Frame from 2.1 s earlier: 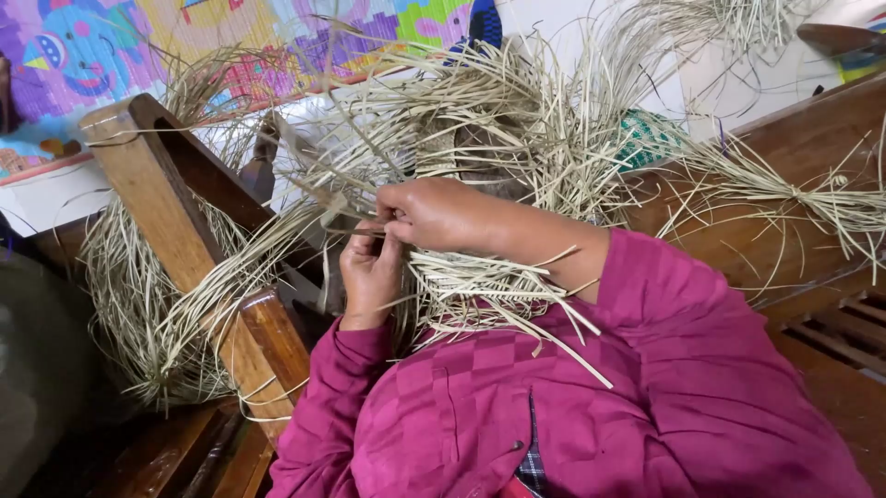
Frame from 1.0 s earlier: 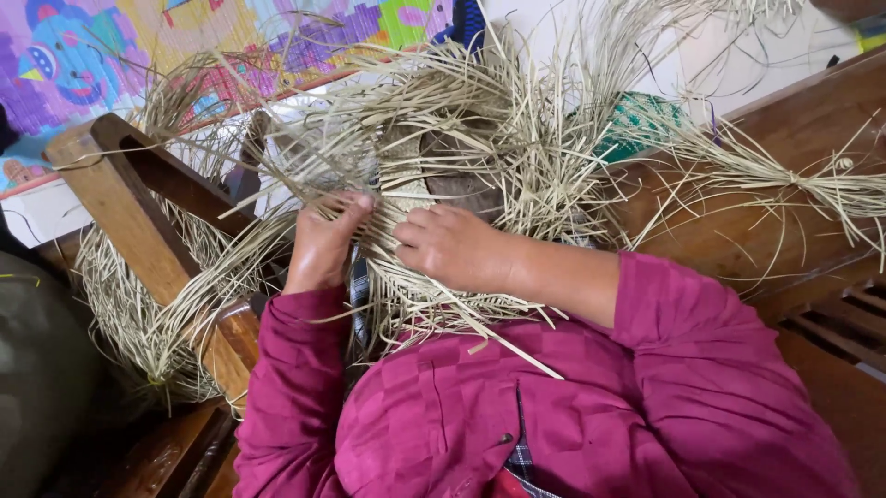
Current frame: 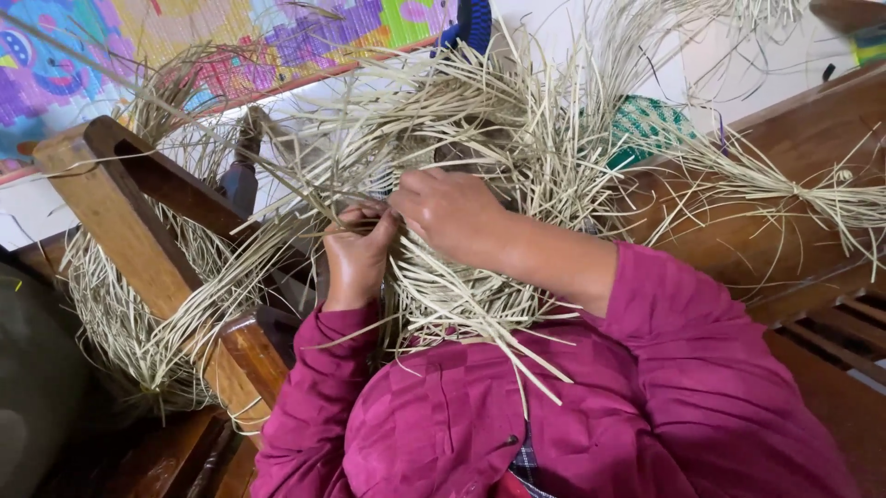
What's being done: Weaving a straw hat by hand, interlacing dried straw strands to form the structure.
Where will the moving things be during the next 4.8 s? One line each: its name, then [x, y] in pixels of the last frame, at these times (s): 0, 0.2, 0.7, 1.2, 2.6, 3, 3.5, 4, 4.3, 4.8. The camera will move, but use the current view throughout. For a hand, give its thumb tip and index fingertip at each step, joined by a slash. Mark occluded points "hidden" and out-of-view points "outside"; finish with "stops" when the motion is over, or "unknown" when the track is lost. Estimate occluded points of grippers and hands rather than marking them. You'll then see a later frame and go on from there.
left hand: [408, 204]/[394, 213] [396, 213]/[388, 217] [397, 211]/[396, 214] [410, 208]/[396, 217] [387, 207]/[389, 207] [389, 207]/[387, 211] [395, 201]/[393, 205] [394, 201]/[396, 206] [393, 205]/[393, 216] [394, 217]/[386, 220]
right hand: [403, 216]/[404, 213] [392, 217]/[397, 204] [347, 295]/[353, 287] [353, 298]/[365, 300] [384, 218]/[383, 216] [403, 231]/[418, 232] [418, 210]/[426, 218] [407, 210]/[407, 223] [337, 129]/[314, 128] [415, 233]/[419, 231]

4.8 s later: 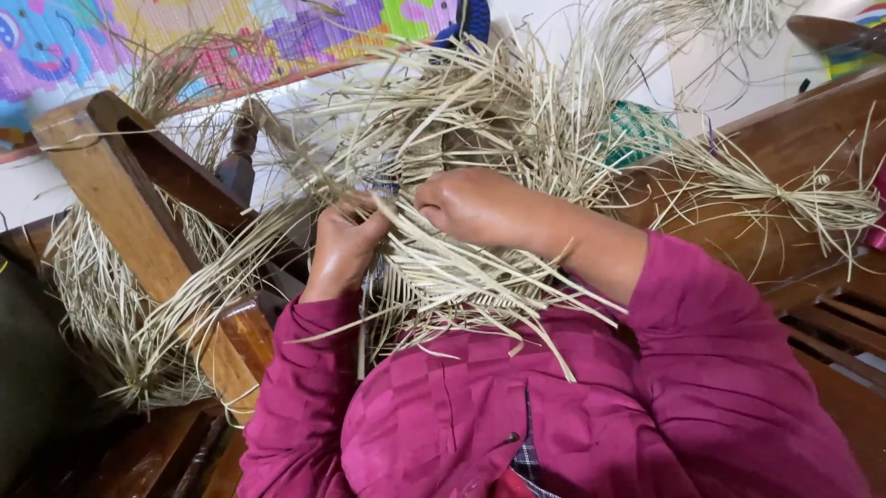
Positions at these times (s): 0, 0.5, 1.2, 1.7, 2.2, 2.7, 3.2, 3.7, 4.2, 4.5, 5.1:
left hand: [399, 202]/[390, 206] [390, 211]/[386, 210] [393, 204]/[387, 202] [389, 203]/[388, 203] [390, 200]/[387, 203] [396, 197]/[394, 200] [393, 194]/[390, 199] [399, 185]/[397, 198] [399, 191]/[397, 205] [399, 196]/[401, 208] [382, 195]/[383, 213]
right hand: [421, 216]/[425, 215] [323, 118]/[278, 96] [385, 206]/[390, 201] [406, 227]/[414, 232] [417, 222]/[430, 215] [391, 196]/[383, 194] [395, 196]/[398, 191] [407, 218]/[407, 208] [411, 218]/[423, 212] [391, 188]/[387, 196] [411, 242]/[415, 242]

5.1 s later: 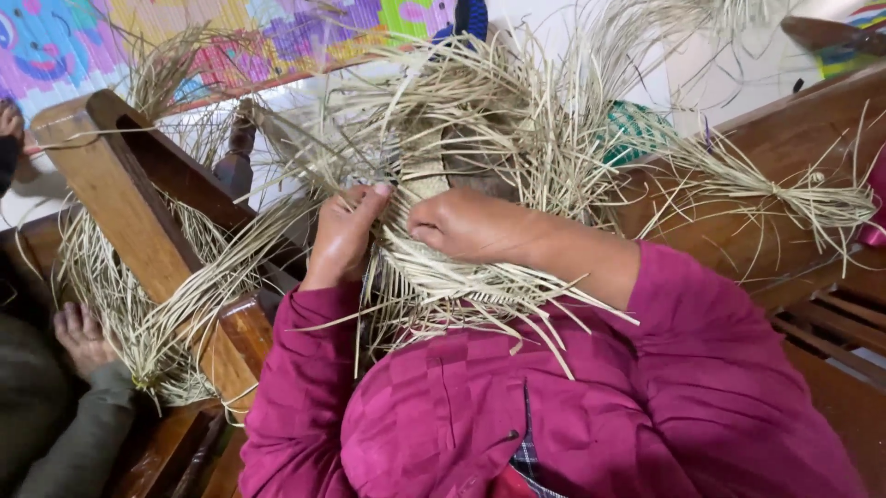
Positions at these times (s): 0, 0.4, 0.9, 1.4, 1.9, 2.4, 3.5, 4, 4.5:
left hand: [381, 191]/[382, 209] [386, 218]/[383, 223] [381, 222]/[386, 223] [382, 214]/[384, 215] [385, 211]/[386, 214] [386, 209]/[384, 212] [389, 201]/[391, 208] stops
right hand: [411, 238]/[414, 237] [420, 234]/[422, 238] [369, 219]/[369, 208] [398, 241]/[412, 239] [408, 222]/[414, 222] [404, 221]/[409, 224] [379, 212]/[382, 204] [403, 223]/[413, 223] [396, 204]/[398, 209]

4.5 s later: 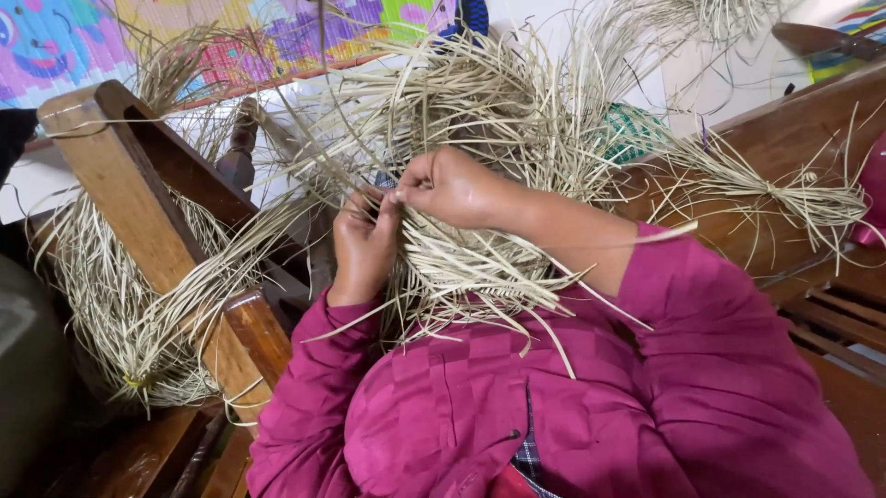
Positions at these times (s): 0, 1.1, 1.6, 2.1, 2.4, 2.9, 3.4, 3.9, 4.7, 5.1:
partly woven straw hat: [462, 174] [464, 174] [456, 177] [456, 179] [457, 181] [461, 183] [462, 190] [469, 193] stops
left hand: [393, 194]/[393, 202] [388, 223]/[384, 221] [376, 231]/[381, 241] [373, 233]/[378, 244] [375, 233]/[384, 242] [379, 231]/[385, 231] [376, 226]/[383, 231] stops
right hand: [401, 195]/[403, 201] [429, 233]/[438, 239] [405, 216]/[392, 224] [378, 228]/[384, 228] [370, 229]/[371, 236] [384, 249]/[399, 255] [391, 251]/[397, 252] [396, 253]/[403, 254] [395, 259]/[391, 255] [410, 257]/[411, 252]

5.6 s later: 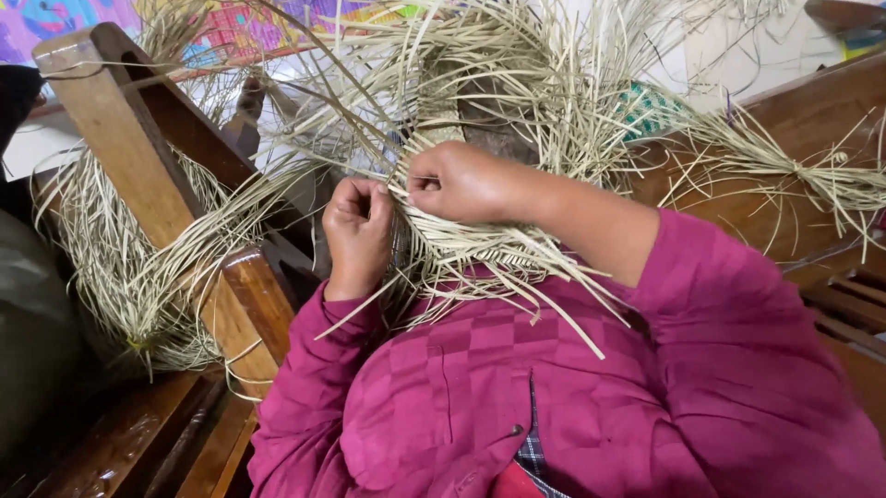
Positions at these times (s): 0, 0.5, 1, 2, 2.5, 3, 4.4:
partly woven straw hat: [471, 147] [471, 125] [474, 121] [473, 137] [474, 134] stops
left hand: [377, 185]/[382, 192] [383, 185]/[378, 185] [383, 182]/[387, 190] [389, 180]/[387, 195] [390, 179]/[391, 199] [390, 174]/[393, 190] [390, 166]/[401, 184]
right hand: [414, 200]/[421, 201] [348, 178]/[323, 137] [386, 175]/[390, 171] [379, 183]/[382, 173] [407, 192]/[416, 186] [413, 195]/[424, 187] [405, 181]/[406, 186]

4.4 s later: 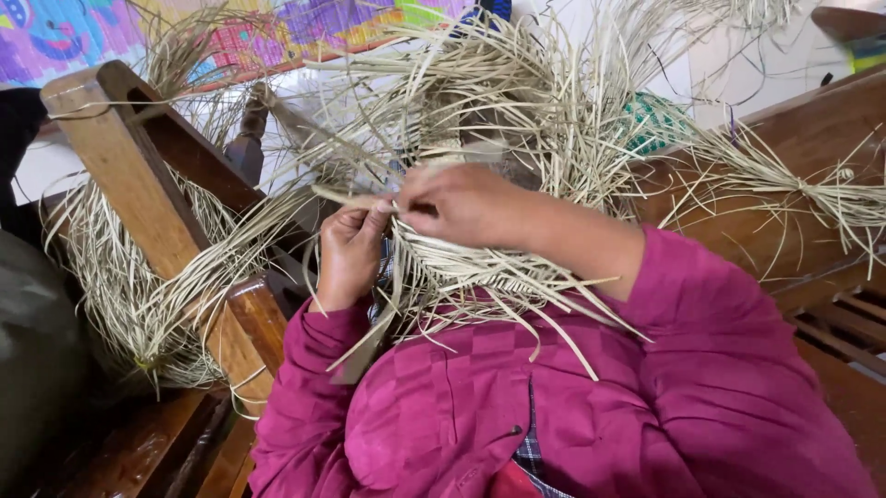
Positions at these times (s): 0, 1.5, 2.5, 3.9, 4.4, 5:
left hand: [389, 199]/[400, 215] [386, 199]/[388, 200] [402, 188]/[395, 198] [414, 167]/[406, 179] [405, 165]/[401, 174] [390, 173]/[391, 181]
right hand: [404, 216]/[405, 219] [384, 189]/[378, 179] [412, 215]/[428, 212] [444, 204]/[447, 202] [454, 167]/[466, 172] [453, 188]/[451, 180]

